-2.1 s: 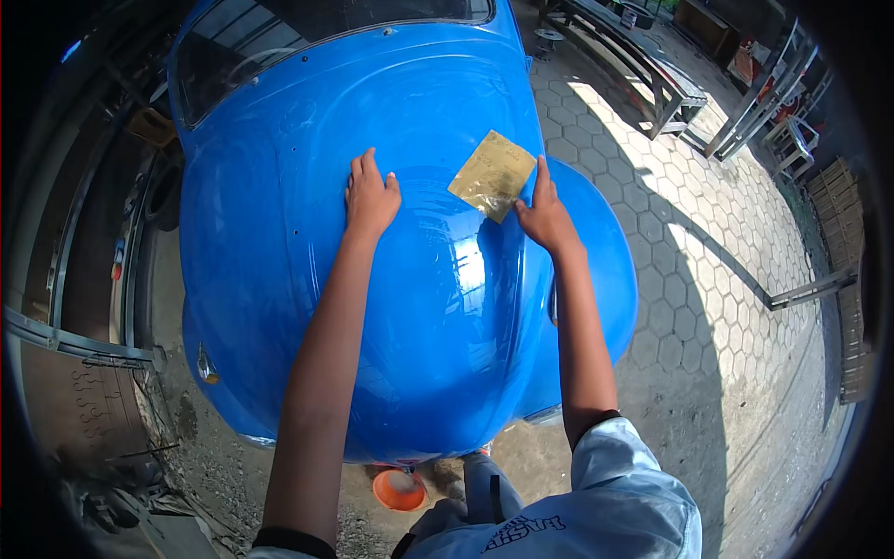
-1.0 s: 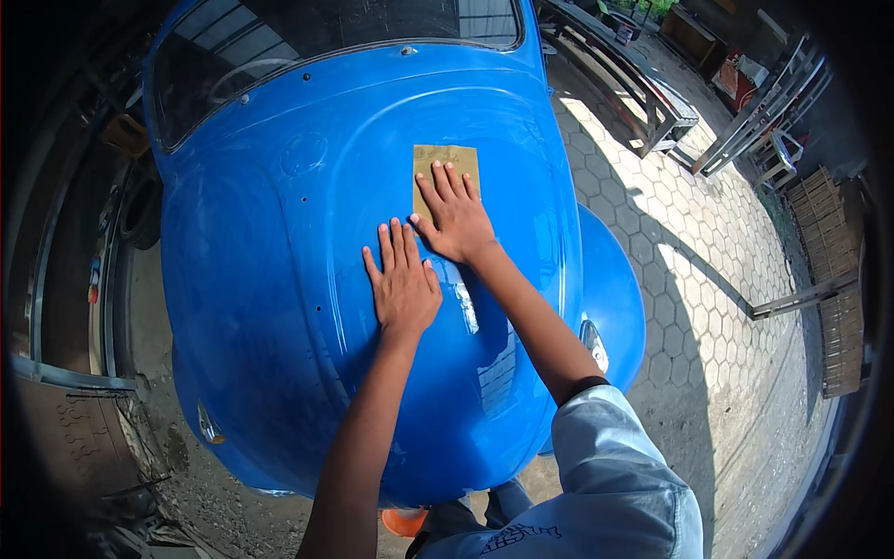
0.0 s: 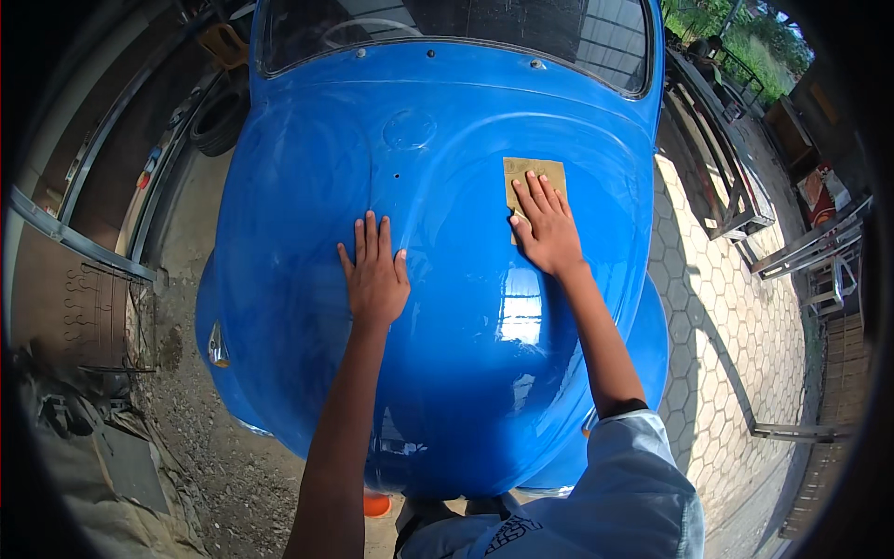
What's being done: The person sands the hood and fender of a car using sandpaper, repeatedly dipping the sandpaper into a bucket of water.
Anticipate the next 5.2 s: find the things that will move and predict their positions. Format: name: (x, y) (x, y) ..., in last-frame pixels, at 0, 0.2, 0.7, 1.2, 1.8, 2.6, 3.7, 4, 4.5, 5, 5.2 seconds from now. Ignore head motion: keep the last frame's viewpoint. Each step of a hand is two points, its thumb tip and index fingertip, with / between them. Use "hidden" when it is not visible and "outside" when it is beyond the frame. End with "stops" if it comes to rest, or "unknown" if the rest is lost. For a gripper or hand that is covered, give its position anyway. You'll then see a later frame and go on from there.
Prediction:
tan sheet of sandpaper: (535, 193) (473, 188) (504, 161) (431, 182) (435, 123) (417, 124) (410, 121) (408, 141) (461, 231) (554, 264) (549, 269)
right hand: (513, 216)/(519, 180) (450, 224)/(462, 181) (464, 187)/(483, 150) (412, 216)/(412, 179) (418, 128)/(424, 101) (396, 150)/(406, 118) (387, 127)/(399, 96) (389, 149)/(390, 117) (444, 245)/(454, 205) (534, 262)/(564, 232) (538, 258)/(565, 230)

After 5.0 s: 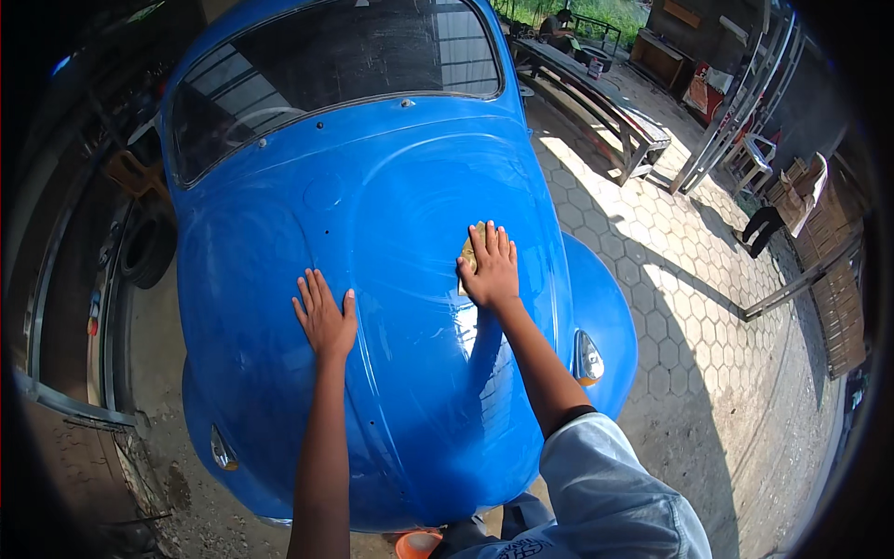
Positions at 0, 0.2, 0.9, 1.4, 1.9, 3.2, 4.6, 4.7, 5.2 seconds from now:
tan sheet of sandpaper: (478, 253) (476, 259) (466, 326) (457, 379) (341, 375) hidden hidden hidden (255, 410)
right hand: (462, 260)/(476, 227) (464, 256)/(476, 225) (432, 332)/(404, 317) (450, 378)/(421, 385) (351, 387)/(322, 376) (255, 454)/(236, 445) (299, 464)/(275, 459) (331, 480)/(310, 483) (267, 429)/(243, 418)

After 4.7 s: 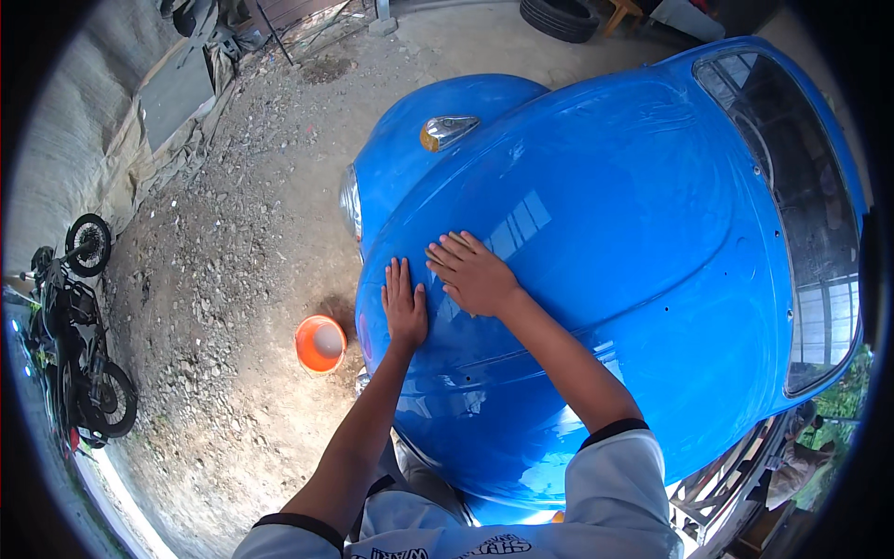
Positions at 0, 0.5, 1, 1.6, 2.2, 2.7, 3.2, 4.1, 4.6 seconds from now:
tan sheet of sandpaper: hidden (526, 180) (599, 192) (614, 246) (592, 246) hidden hidden (487, 303) hidden
right hand: (454, 278)/(441, 250) (504, 195)/(509, 162) (578, 192)/(584, 160) (598, 253)/(596, 219) (573, 249)/(576, 215) (431, 357)/(423, 330) (561, 334)/(573, 302) (471, 319)/(468, 284) (411, 276)/(403, 248)

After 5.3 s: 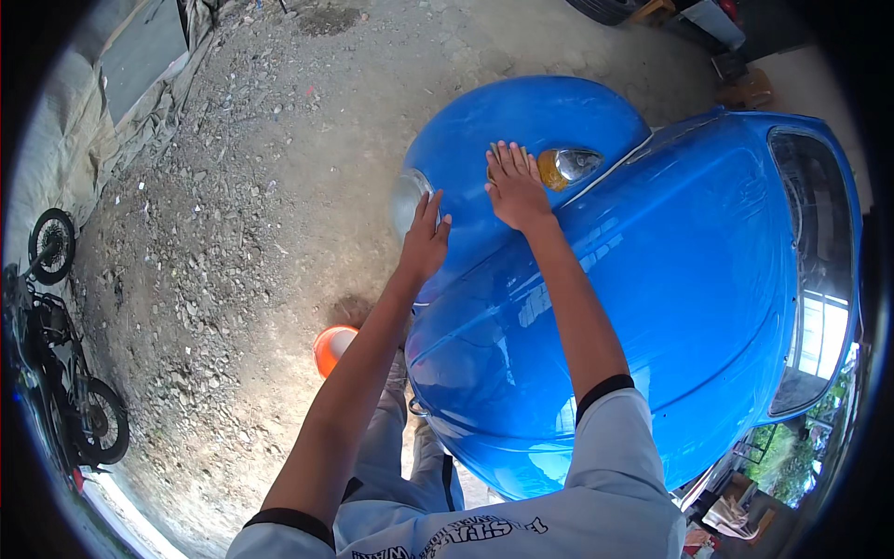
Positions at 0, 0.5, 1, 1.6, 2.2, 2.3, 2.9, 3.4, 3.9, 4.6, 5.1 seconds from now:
tan sheet of sandpaper: hidden hidden (504, 250) (449, 415) (432, 465) (423, 465) (299, 445) (312, 421) (344, 370) (343, 358) (350, 351)
left hand: (446, 219)/(438, 194) (469, 210)/(442, 181) (446, 212)/(431, 188) (436, 426)/(432, 397) (415, 480)/(418, 465) (414, 488)/(412, 469) (283, 444)/(291, 435) (294, 419)/(306, 406) (320, 370)/(334, 358) (337, 345)/(335, 344) (337, 345)/(350, 335)
right hand: (497, 174)/(499, 140) (476, 146)/(478, 124) (495, 269)/(477, 241) (437, 430)/(459, 387) (440, 457)/(462, 417) (431, 455)/(448, 417) (384, 430)/(391, 408) (347, 429)/(336, 412) (360, 385)/(363, 372) (336, 375)/(342, 372) (338, 358)/(354, 366)

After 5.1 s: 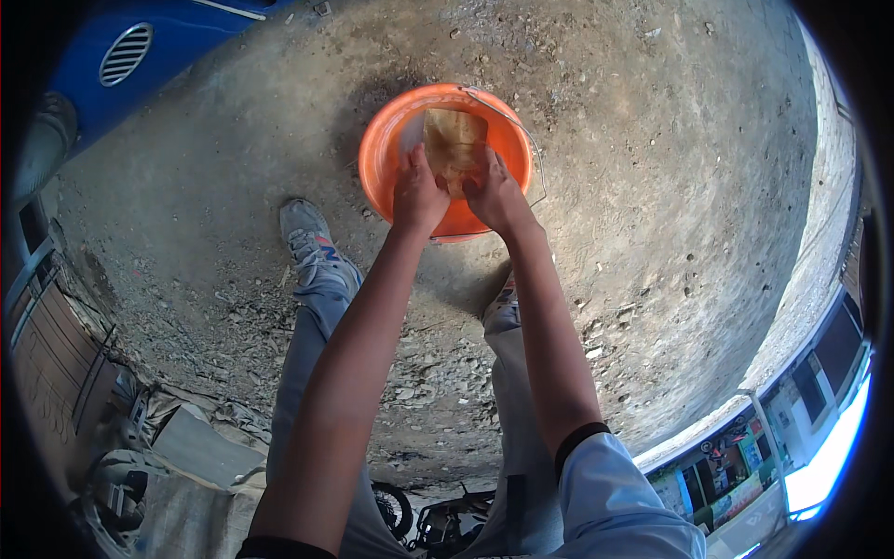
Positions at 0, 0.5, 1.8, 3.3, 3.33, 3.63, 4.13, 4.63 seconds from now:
tan sheet of sandpaper: (454, 148) (449, 136) (119, 128) hidden hidden hidden hidden hidden
left hand: (439, 177)/(420, 146) (435, 189)/(431, 157) (146, 298)/(120, 193) unknown
right hand: (464, 179)/(489, 144) (445, 176)/(447, 147) (100, 223)/(202, 103) unknown

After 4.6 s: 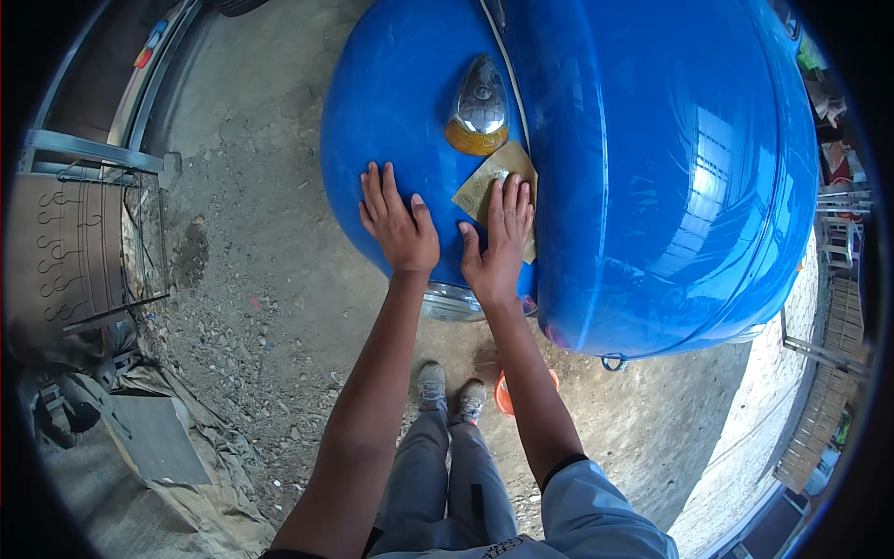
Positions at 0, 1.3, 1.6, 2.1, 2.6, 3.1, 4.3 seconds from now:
tan sheet of sandpaper: (499, 196) (470, 86) (489, 133) (482, 115) (484, 92) (488, 125) (487, 88)
left hand: (417, 194)/(386, 163) (418, 202)/(389, 176) (420, 204)/(391, 177) (391, 91)/(374, 70) (401, 76)/(380, 54) (398, 76)/(378, 55) (394, 78)/(375, 57)
right hand: (467, 221)/(499, 178) (459, 105)/(472, 63) (461, 152)/(468, 103) (472, 126)/(482, 86) (464, 119)/(474, 81) (465, 122)/(503, 76) (450, 119)/(469, 79)

